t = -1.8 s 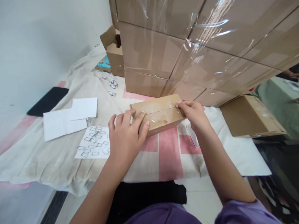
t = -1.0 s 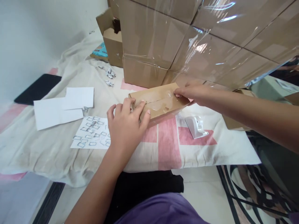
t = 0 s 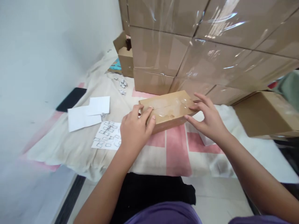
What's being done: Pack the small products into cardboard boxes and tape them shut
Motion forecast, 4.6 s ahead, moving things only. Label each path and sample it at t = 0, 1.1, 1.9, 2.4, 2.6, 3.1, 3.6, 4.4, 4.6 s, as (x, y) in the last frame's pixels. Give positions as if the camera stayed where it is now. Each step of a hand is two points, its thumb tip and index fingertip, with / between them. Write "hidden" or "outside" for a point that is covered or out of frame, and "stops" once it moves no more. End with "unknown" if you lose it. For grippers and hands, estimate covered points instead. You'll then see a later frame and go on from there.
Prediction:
long taped cardboard box: (167, 111) (173, 101) stops
sheet of label stickers: (107, 136) (107, 136) (112, 133) (114, 133) (116, 129) (123, 131) (125, 132) (133, 129) (133, 129)
small label sticker: hidden hidden hidden hidden hidden hidden (132, 125) (210, 123) (202, 115)
left hand: (152, 116)/(151, 108) (124, 122)/(121, 120) (124, 121)/(124, 122) (117, 120)/(117, 122) (123, 121)/(123, 122) (129, 124)/(127, 123) (129, 125)/(128, 126) (127, 118)/(119, 100) (136, 96)/(123, 80)
right hand: (185, 115)/(186, 104) (169, 137)/(165, 136) (133, 130)/(129, 119) (133, 131)/(129, 121) (133, 128)/(130, 122) (138, 124)/(133, 121) (136, 127)/(133, 123) (204, 121)/(206, 127) (202, 114)/(204, 119)

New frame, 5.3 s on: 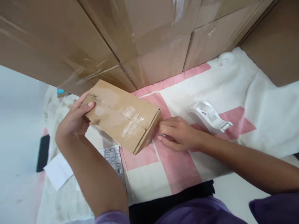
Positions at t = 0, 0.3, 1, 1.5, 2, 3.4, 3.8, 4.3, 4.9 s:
long taped cardboard box: (122, 116) (124, 108) (124, 109) (123, 110) (123, 109) (121, 114) (122, 115) (124, 116) (125, 115)
small label sticker: (162, 135) (162, 133) (161, 130) (160, 128) (160, 127) hidden hidden hidden hidden
left hand: (96, 101)/(97, 91) (96, 99)/(98, 88) (100, 100)/(100, 88) (99, 99)/(100, 88) (99, 101)/(98, 87) (100, 100)/(98, 87) (101, 101)/(100, 86) (101, 101)/(101, 88) (102, 101)/(102, 87)
right hand: (160, 136)/(168, 139) (160, 133)/(164, 138) (161, 130)/(164, 135) (158, 130)/(163, 131) (160, 126)/(168, 128) (152, 142)/(150, 116) (152, 138)/(150, 119) (153, 138)/(154, 125) (155, 139)/(154, 123)

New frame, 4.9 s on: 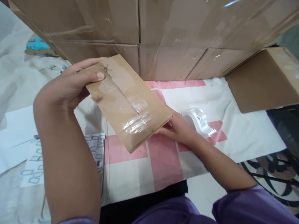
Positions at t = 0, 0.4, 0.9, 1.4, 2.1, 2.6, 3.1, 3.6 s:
long taped cardboard box: (128, 101) (130, 106) (233, 158) outside outside (292, 140) outside (290, 147)
left hand: (108, 77)/(109, 64) (112, 79)/(111, 66) (137, 89)/(141, 95) (155, 118)/(153, 117) (157, 116)/(151, 115) (160, 109)/(150, 113) (156, 106)/(148, 113) (156, 107)/(148, 114)
right hand: (154, 133)/(155, 117) (136, 164)/(181, 112) outside outside (298, 168)/outside (266, 159)/outside outside (278, 97)/(296, 84)

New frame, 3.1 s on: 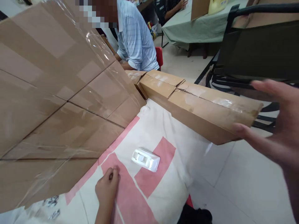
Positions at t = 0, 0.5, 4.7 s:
long taped cardboard box: (213, 115) (209, 118) (212, 125)
left hand: (114, 168)/(113, 179) (115, 169)/(115, 179) outside
right hand: (227, 125)/(253, 78) (164, 101)/(168, 83) outside

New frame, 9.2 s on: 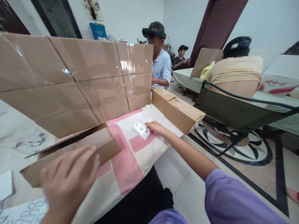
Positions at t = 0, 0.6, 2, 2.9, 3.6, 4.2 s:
left hand: (106, 157)/(102, 150) (149, 136)/(140, 122) (149, 136)/(139, 122) (149, 136)/(139, 122) (69, 204)/(81, 189) (64, 205)/(69, 207)
right hand: (144, 124)/(147, 130) (144, 122)/(146, 129) (149, 133)/(151, 132) unknown

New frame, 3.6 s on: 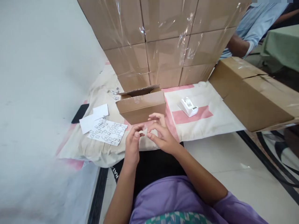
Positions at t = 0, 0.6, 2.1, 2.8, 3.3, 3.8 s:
strip of clear tape: (143, 132) (140, 129) (136, 101) stops
small label sticker: hidden hidden hidden hidden (119, 131) (125, 129)
left hand: (138, 131)/(142, 127) (136, 130)/(138, 133) (123, 93)/(124, 88) (117, 131)/(118, 132) (118, 133)/(116, 129) (124, 132)/(122, 130)
right hand: (148, 134)/(148, 134) (143, 131)/(144, 132) (143, 110)/(139, 111) (126, 138)/(122, 131) (121, 134)/(121, 130) (126, 131)/(125, 127)

